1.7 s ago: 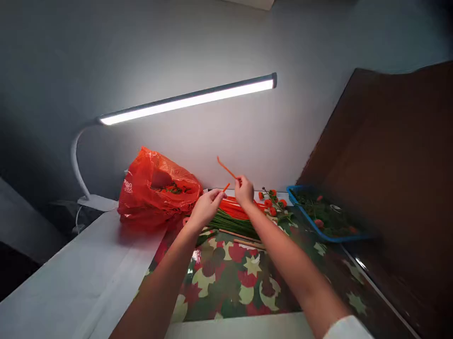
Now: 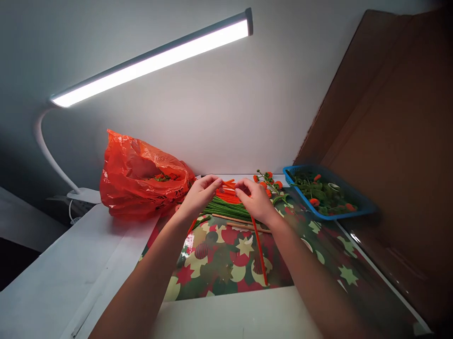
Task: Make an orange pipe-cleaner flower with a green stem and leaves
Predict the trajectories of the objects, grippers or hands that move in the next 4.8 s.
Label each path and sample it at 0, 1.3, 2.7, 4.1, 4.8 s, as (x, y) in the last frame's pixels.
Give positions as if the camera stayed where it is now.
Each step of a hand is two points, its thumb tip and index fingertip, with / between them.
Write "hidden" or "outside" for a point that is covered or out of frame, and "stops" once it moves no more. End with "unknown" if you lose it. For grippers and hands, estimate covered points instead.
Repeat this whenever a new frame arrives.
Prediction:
orange pipe cleaner: (194, 222) (198, 222) (194, 222) (187, 223) (211, 198)
orange pipe cleaner: (256, 229) (253, 235) (258, 242) (255, 215) (260, 209)
left hand: (226, 179)/(223, 187) (230, 184)/(228, 190) (232, 192)/(229, 195) (228, 208)/(219, 214) (233, 197)/(228, 199)
right hand: (236, 189)/(234, 191) (231, 191)/(229, 193) (230, 191)/(234, 196) (222, 208)/(230, 210) (230, 201)/(236, 204)

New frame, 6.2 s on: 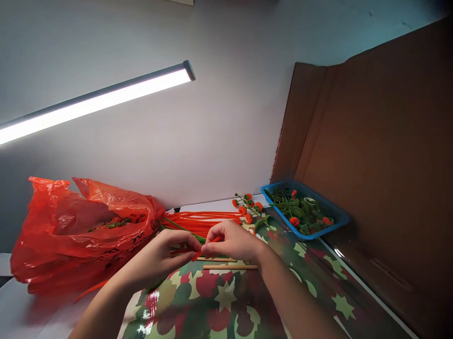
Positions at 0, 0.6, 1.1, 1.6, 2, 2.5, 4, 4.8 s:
orange pipe cleaner: (134, 271) (115, 280) (158, 252) (136, 257) (132, 253) (129, 257) (155, 258) (127, 264)
orange pipe cleaner: (237, 247) (241, 244) (251, 231) (237, 240) (238, 240) (235, 241) (241, 241) (242, 243)
left hand: (197, 252)/(201, 257) (198, 245)/(194, 255) (200, 234)/(193, 240) (197, 235)/(203, 235) (197, 234)/(203, 234) (198, 234)/(199, 242) (202, 231)/(193, 243) (200, 233)/(202, 232)
right hand: (199, 254)/(207, 254) (201, 255)/(206, 253) (203, 237)/(204, 241) (198, 236)/(208, 239) (198, 237)/(208, 240) (203, 233)/(208, 234) (201, 232)/(220, 222) (202, 231)/(221, 223)

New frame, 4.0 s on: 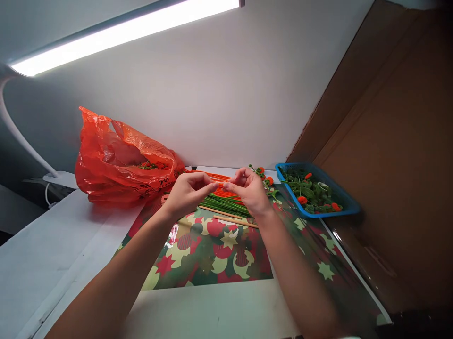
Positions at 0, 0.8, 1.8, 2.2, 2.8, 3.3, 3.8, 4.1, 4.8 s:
orange pipe cleaner: (180, 196) (159, 195) (176, 198) (181, 204) (177, 199) (171, 219) (157, 195) (160, 193) (176, 211)
orange pipe cleaner: (253, 200) (253, 202) (253, 213) (256, 203) (256, 214) (255, 205) (259, 214) (259, 216) (256, 204)
left hand: (220, 185)/(211, 193) (217, 186)/(218, 186) (219, 193)/(220, 192) (221, 188)/(211, 194) (217, 191)/(218, 193) (218, 192)/(209, 200) (216, 188)/(218, 189) (213, 189)/(219, 190) (217, 195)/(211, 202)
right hand: (220, 184)/(236, 181) (221, 184)/(237, 183) (224, 187)/(239, 186) (221, 186)/(240, 184) (229, 183)/(227, 198) (219, 195)/(227, 201) (225, 186)/(234, 196) (224, 191)/(231, 199) (225, 189)/(225, 195)

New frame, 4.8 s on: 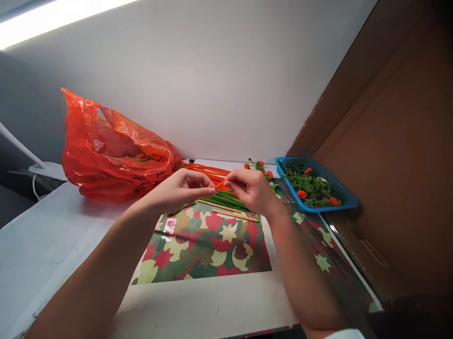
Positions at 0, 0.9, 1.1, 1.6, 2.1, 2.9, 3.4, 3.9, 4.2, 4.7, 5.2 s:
orange pipe cleaner: (173, 204) (155, 176) (155, 177) (155, 185) (168, 189) (152, 184) (147, 188) (141, 190) (147, 182) (150, 177) (168, 196)
orange pipe cleaner: (258, 198) (257, 215) (259, 216) (260, 216) (256, 200) (259, 219) (260, 205) (269, 223) (262, 220) (258, 222) (264, 209)
left hand: (218, 188)/(210, 195) (216, 187)/(225, 186) (216, 189)/(222, 189) (216, 181)/(211, 186) (213, 175)/(208, 179) (209, 179)/(213, 181) (211, 181)/(208, 187) (212, 181)/(212, 176) (210, 182)/(218, 183) (211, 185)/(211, 188) (208, 178)/(203, 194)
right hand: (225, 182)/(226, 189) (227, 179)/(234, 188) (225, 181)/(235, 189) (225, 178)/(231, 187) (225, 176)/(227, 186) (222, 183)/(232, 191) (224, 184)/(228, 193) (228, 181)/(232, 192) (229, 181)/(238, 189) (222, 184)/(232, 193) (220, 186)/(228, 196)

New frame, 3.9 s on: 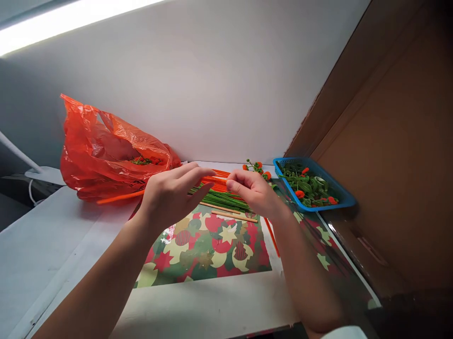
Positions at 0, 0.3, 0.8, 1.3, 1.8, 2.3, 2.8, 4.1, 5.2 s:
orange pipe cleaner: (140, 193) (147, 185) (149, 180) (167, 198) (168, 218) (157, 214) (157, 235) (154, 234) (173, 199)
orange pipe cleaner: (268, 223) (260, 220) (256, 222) (262, 209) (280, 200) (278, 231) (274, 239) (270, 236) (269, 222)
left hand: (211, 183)/(211, 178) (209, 184)/(217, 184) (209, 186)/(210, 190) (206, 180)/(202, 196) (208, 194)/(203, 207) (215, 217)/(218, 211) (208, 231)/(213, 233) (201, 234)/(207, 236) (159, 200)/(157, 202)
right hand: (226, 182)/(231, 193) (227, 183)/(236, 191) (220, 186)/(230, 194) (219, 188)/(226, 197) (227, 200)/(230, 214) (227, 218)/(233, 227) (219, 234)/(230, 240) (225, 239)/(221, 245) (287, 228)/(287, 239)

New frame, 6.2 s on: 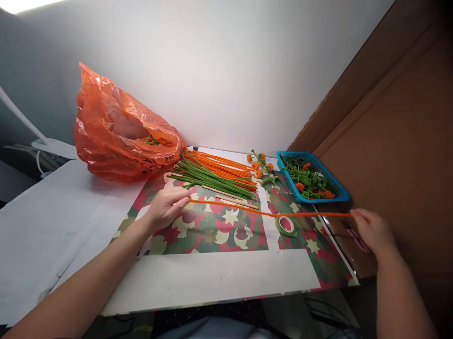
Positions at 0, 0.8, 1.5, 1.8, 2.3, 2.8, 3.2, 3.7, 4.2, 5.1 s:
orange pipe cleaner: (230, 205) (245, 210) (244, 224) (244, 225) (248, 226) (252, 228) (254, 227) (253, 228) (268, 226) (259, 229)
orange pipe cleaner: (298, 224) (313, 240) (308, 236) (308, 235) (312, 236) (315, 237) (317, 241) (320, 243) (326, 243) (322, 267)
wooden stick: (237, 202) (233, 201) (238, 197) (237, 200) (247, 217) (249, 232) (248, 237) (246, 233) (238, 224) (238, 223)
left hand: (188, 197)/(179, 210) (218, 195)/(217, 197) (227, 199)/(225, 207) (227, 200)/(225, 207) (224, 200)/(224, 205) (226, 210)/(223, 218) (229, 211)/(225, 220) (232, 219)/(225, 227) (232, 215)/(222, 221) (225, 220)/(225, 222)

